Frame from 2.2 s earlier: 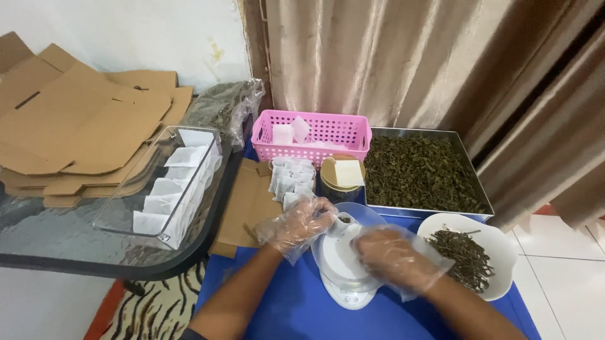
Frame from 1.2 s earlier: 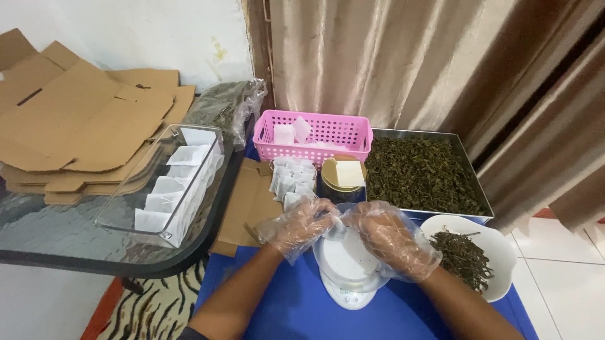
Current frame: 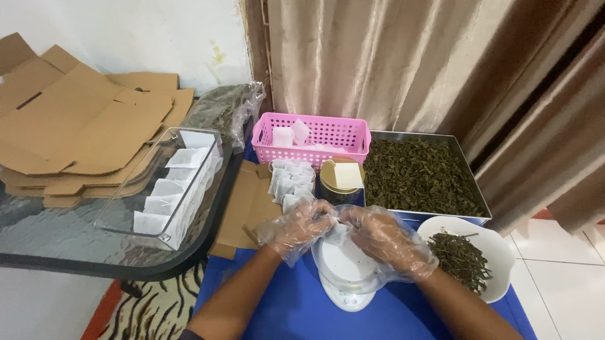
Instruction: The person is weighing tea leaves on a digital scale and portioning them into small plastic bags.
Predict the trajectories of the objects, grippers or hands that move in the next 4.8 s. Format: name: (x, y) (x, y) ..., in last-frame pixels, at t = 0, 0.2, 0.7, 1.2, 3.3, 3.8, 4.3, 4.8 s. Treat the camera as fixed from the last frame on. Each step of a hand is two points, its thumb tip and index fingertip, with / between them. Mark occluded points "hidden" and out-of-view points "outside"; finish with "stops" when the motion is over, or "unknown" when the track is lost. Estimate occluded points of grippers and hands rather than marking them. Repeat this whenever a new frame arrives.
filled white tea bag: (337, 231) (338, 229) (339, 228) (340, 224) (343, 251) (343, 251) (335, 248) (342, 226)
right hand: (355, 233)/(347, 223) (349, 227)/(350, 226) (343, 241)/(343, 229) (381, 249)/(365, 224) (388, 226)/(377, 216) (364, 232)/(362, 232) (328, 250)/(336, 242) (348, 231)/(350, 237)

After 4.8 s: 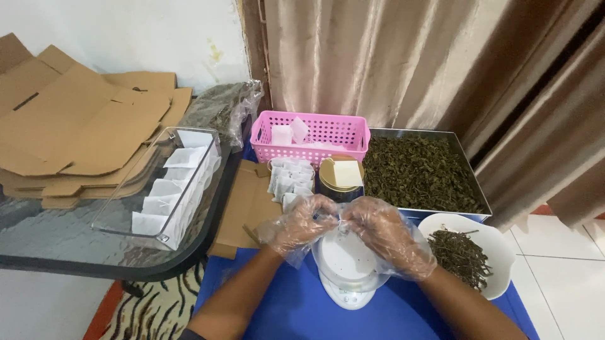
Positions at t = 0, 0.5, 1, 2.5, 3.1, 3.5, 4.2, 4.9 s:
filled white tea bag: (340, 225) (341, 221) (340, 221) (276, 180) (281, 194) (276, 196) hidden hidden
left hand: (338, 222)/(338, 210) (340, 222)/(340, 217) (339, 222)/(339, 214) (254, 176)/(251, 175) (262, 191)/(257, 188) (274, 227)/(269, 219) (274, 220)/(268, 215) (301, 182)/(300, 178)
right hand: (347, 230)/(349, 235) (349, 221)/(339, 204) (347, 220)/(339, 211) (359, 214)/(355, 210) (358, 218)/(354, 212) (358, 219)/(353, 213) (357, 226)/(357, 222) (369, 192)/(370, 192)

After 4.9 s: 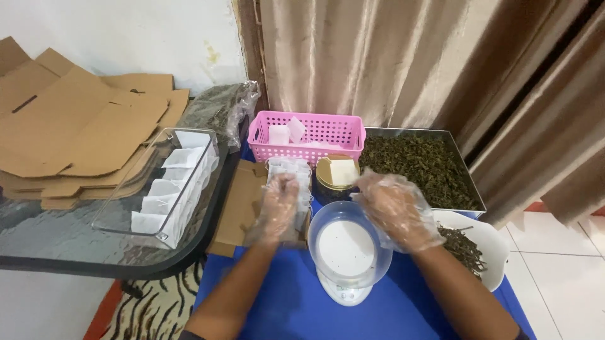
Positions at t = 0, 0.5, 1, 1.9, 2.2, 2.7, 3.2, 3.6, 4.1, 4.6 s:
empty white tea bag: (343, 172) (344, 178) (329, 202) (341, 211) stops
left hand: (297, 183)/(296, 179) (302, 196)/(304, 198) (326, 202)/(316, 207) (328, 211)/(325, 209) (329, 212)/(325, 209) (323, 209)/(323, 206) (324, 208)/(325, 209) (330, 214)/(331, 205) (328, 212)/(327, 195) (327, 209)/(326, 202)
right hand: (364, 192)/(364, 192) (348, 201)/(345, 196) (362, 205)/(355, 196) (358, 209)/(352, 208) (353, 214)/(338, 203) (352, 210)/(336, 198) (351, 218)/(337, 214) (348, 212)/(341, 208) (348, 219)/(346, 213) (351, 224)/(340, 218)

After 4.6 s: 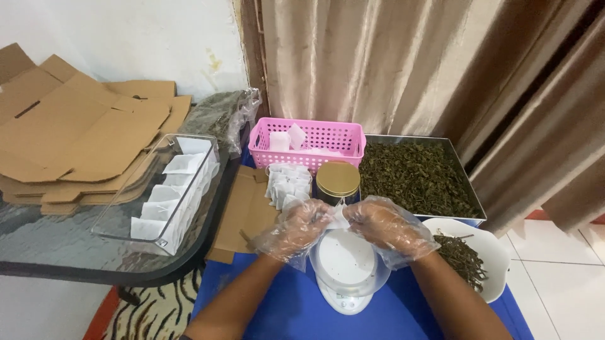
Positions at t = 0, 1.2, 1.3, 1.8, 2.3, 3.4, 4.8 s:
right hand: (352, 229)/(341, 224) (401, 194)/(394, 190) (413, 184)/(409, 177) (390, 200)/(388, 193) (434, 170)/(432, 162) (406, 171)/(404, 165) (397, 180)/(395, 179)

